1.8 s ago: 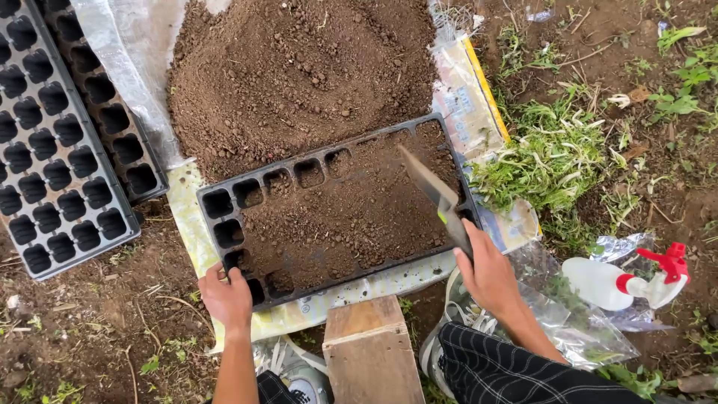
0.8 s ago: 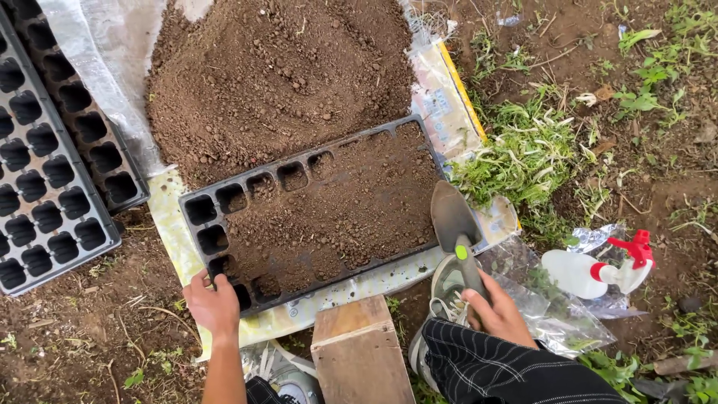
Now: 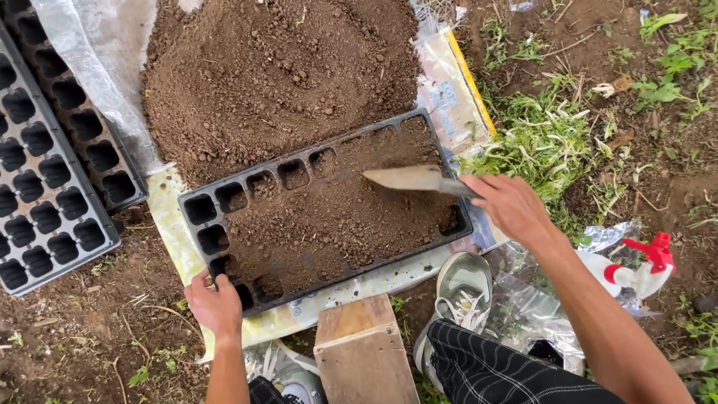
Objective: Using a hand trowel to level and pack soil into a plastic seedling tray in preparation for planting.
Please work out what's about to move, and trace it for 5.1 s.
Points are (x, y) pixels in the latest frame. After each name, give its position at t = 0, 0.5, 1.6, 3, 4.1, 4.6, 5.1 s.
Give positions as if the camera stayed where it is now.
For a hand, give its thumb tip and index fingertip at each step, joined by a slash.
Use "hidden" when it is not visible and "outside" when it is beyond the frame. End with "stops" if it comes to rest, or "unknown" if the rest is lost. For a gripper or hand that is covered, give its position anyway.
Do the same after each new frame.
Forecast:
metal hand trowel with grey and green handle: (429, 181) (473, 204) (466, 258) (478, 264) (379, 254) (418, 245) (453, 234)
right hand: (471, 195)/(460, 180) (489, 256)/(500, 239) (476, 313)/(482, 295) (498, 317)/(495, 298) (413, 294)/(410, 268) (446, 286)/(445, 260) (482, 273)/(480, 249)

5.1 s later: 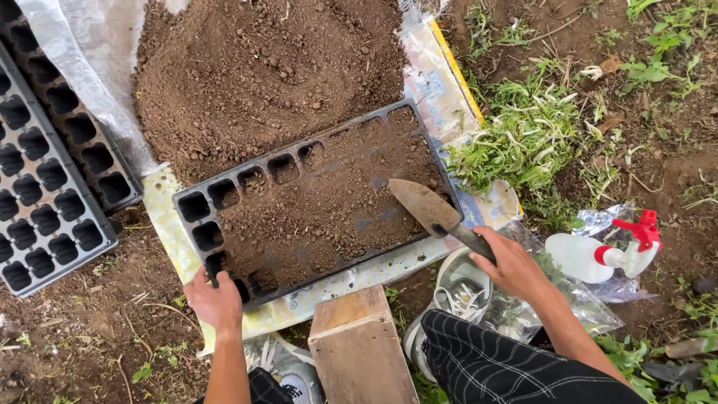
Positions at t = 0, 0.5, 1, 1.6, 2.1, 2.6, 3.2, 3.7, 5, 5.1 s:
metal hand trowel with grey and green handle: (443, 219) (453, 208) (438, 219) (439, 196) (462, 247) (466, 217) (475, 239) (474, 252) (420, 244) (426, 237)
right hand: (473, 256)/(470, 233) (472, 252)/(475, 231) (454, 268)/(462, 246) (457, 237)/(459, 206) (478, 298)/(481, 268) (487, 257)/(482, 230) (495, 284)/(496, 253) (493, 299)/(494, 273) (437, 293)/(444, 263) (443, 286)/(449, 256)

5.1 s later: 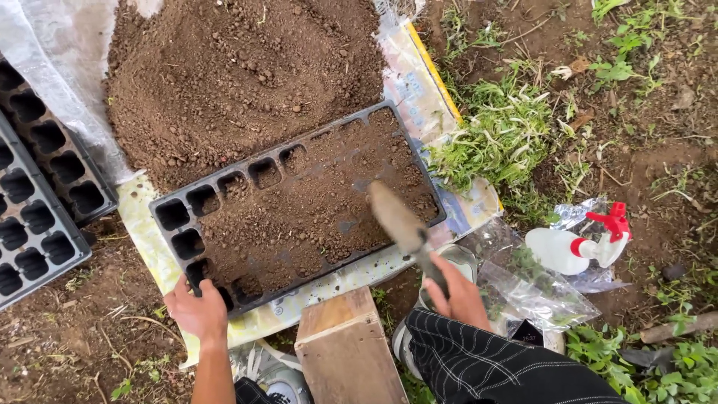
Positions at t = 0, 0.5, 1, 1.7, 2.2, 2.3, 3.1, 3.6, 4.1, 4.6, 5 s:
metal hand trowel with grey and green handle: (409, 235) (436, 218) (422, 224) (376, 243) (365, 237) (347, 238) (388, 232) (365, 236) (361, 247) (348, 250) (356, 231)
left hand: (202, 283)/(187, 276) (200, 283)/(187, 277) (198, 283)/(183, 280) (198, 286)/(181, 275) (198, 291)/(178, 277) (196, 290)/(178, 278) (195, 290)/(176, 280) (190, 293)/(174, 281) stops
right hand: (428, 282)/(432, 252) (443, 270)/(452, 243) (437, 271)/(438, 245) (408, 282)/(405, 257) (393, 277)/(388, 256) (376, 275)/(371, 255) (412, 273)/(410, 248) (397, 269)/(391, 244) (398, 270)/(390, 253) (387, 266)/(377, 250) (392, 250)/(382, 234)

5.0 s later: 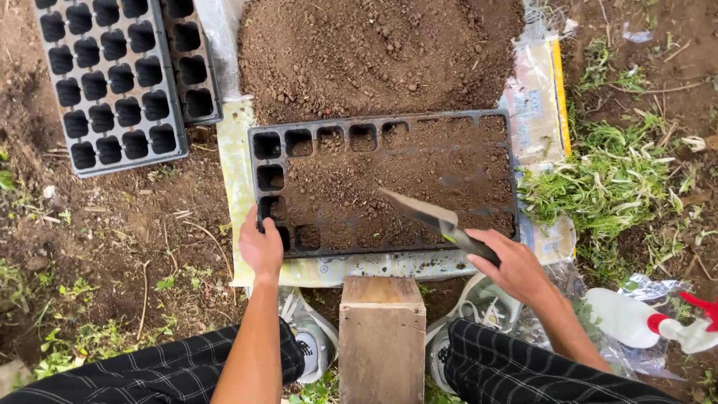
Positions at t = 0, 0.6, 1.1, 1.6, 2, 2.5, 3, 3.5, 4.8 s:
metal hand trowel with grey and green handle: (438, 222) (406, 188) (406, 223) (396, 142) (459, 146) (409, 168) (408, 156) (407, 154) (403, 196)
right hand: (468, 254)/(463, 235) (445, 206)/(435, 189) (447, 238)/(437, 221) (435, 158)/(426, 141) (473, 189)/(474, 166) (413, 215)/(418, 197) (421, 203)/(430, 179) (450, 188)/(431, 170) (440, 237)/(429, 215)

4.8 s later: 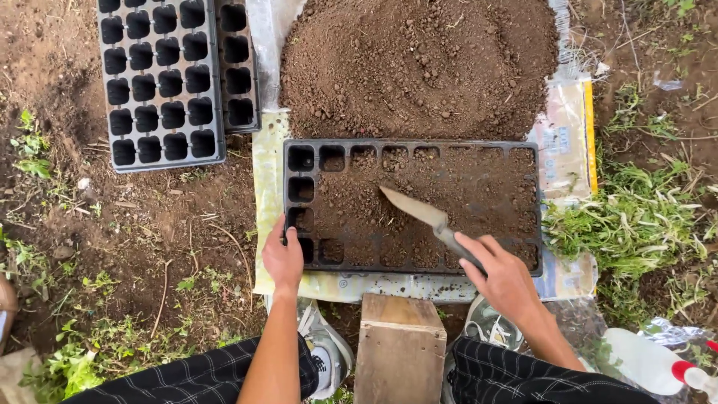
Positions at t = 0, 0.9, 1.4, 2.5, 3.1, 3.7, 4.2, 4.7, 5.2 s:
metal hand trowel with grey and green handle: (431, 218) (443, 203) (448, 173) (460, 167) (449, 187) (386, 172) (424, 172) (351, 178) (357, 210)
right hand: (465, 260)/(455, 238) (476, 239)/(467, 217) (465, 214)/(466, 192) (483, 208)/(481, 184) (474, 235)/(473, 211) (429, 188)/(415, 172) (437, 221)/(435, 195) (367, 223)/(367, 199) (391, 249)/(377, 225)

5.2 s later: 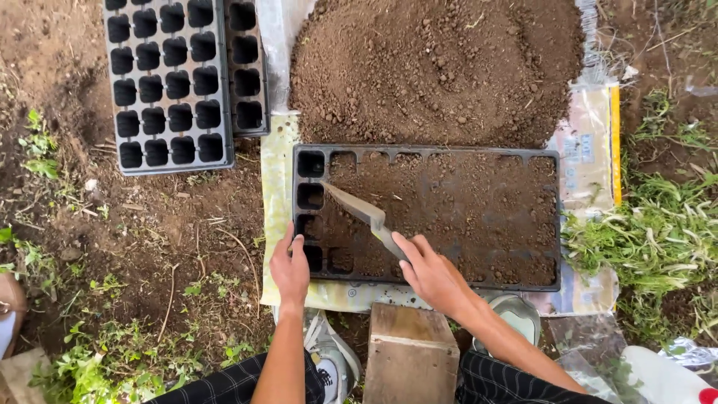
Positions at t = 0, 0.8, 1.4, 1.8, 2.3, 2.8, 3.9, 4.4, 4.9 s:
metal hand trowel with grey and green handle: (370, 219) (426, 225) (433, 248) (445, 149) (417, 177) (415, 183) (320, 218) (392, 207) (349, 261)
left hand: (296, 239)/(290, 225) (295, 237)/(289, 224) (298, 236)/(291, 225) (299, 236)/(291, 225) (299, 239)/(290, 225) (296, 238)/(290, 225) (276, 240)/(282, 226) (276, 239)/(290, 229) (272, 243)/(294, 231)
right hand: (406, 261)/(392, 235) (469, 261)/(457, 240) (481, 278)/(464, 257) (480, 186)/(471, 163) (433, 226)/(433, 203) (433, 231)/(434, 208) (351, 259)/(344, 236) (416, 253)/(412, 227) (388, 302)/(380, 276)

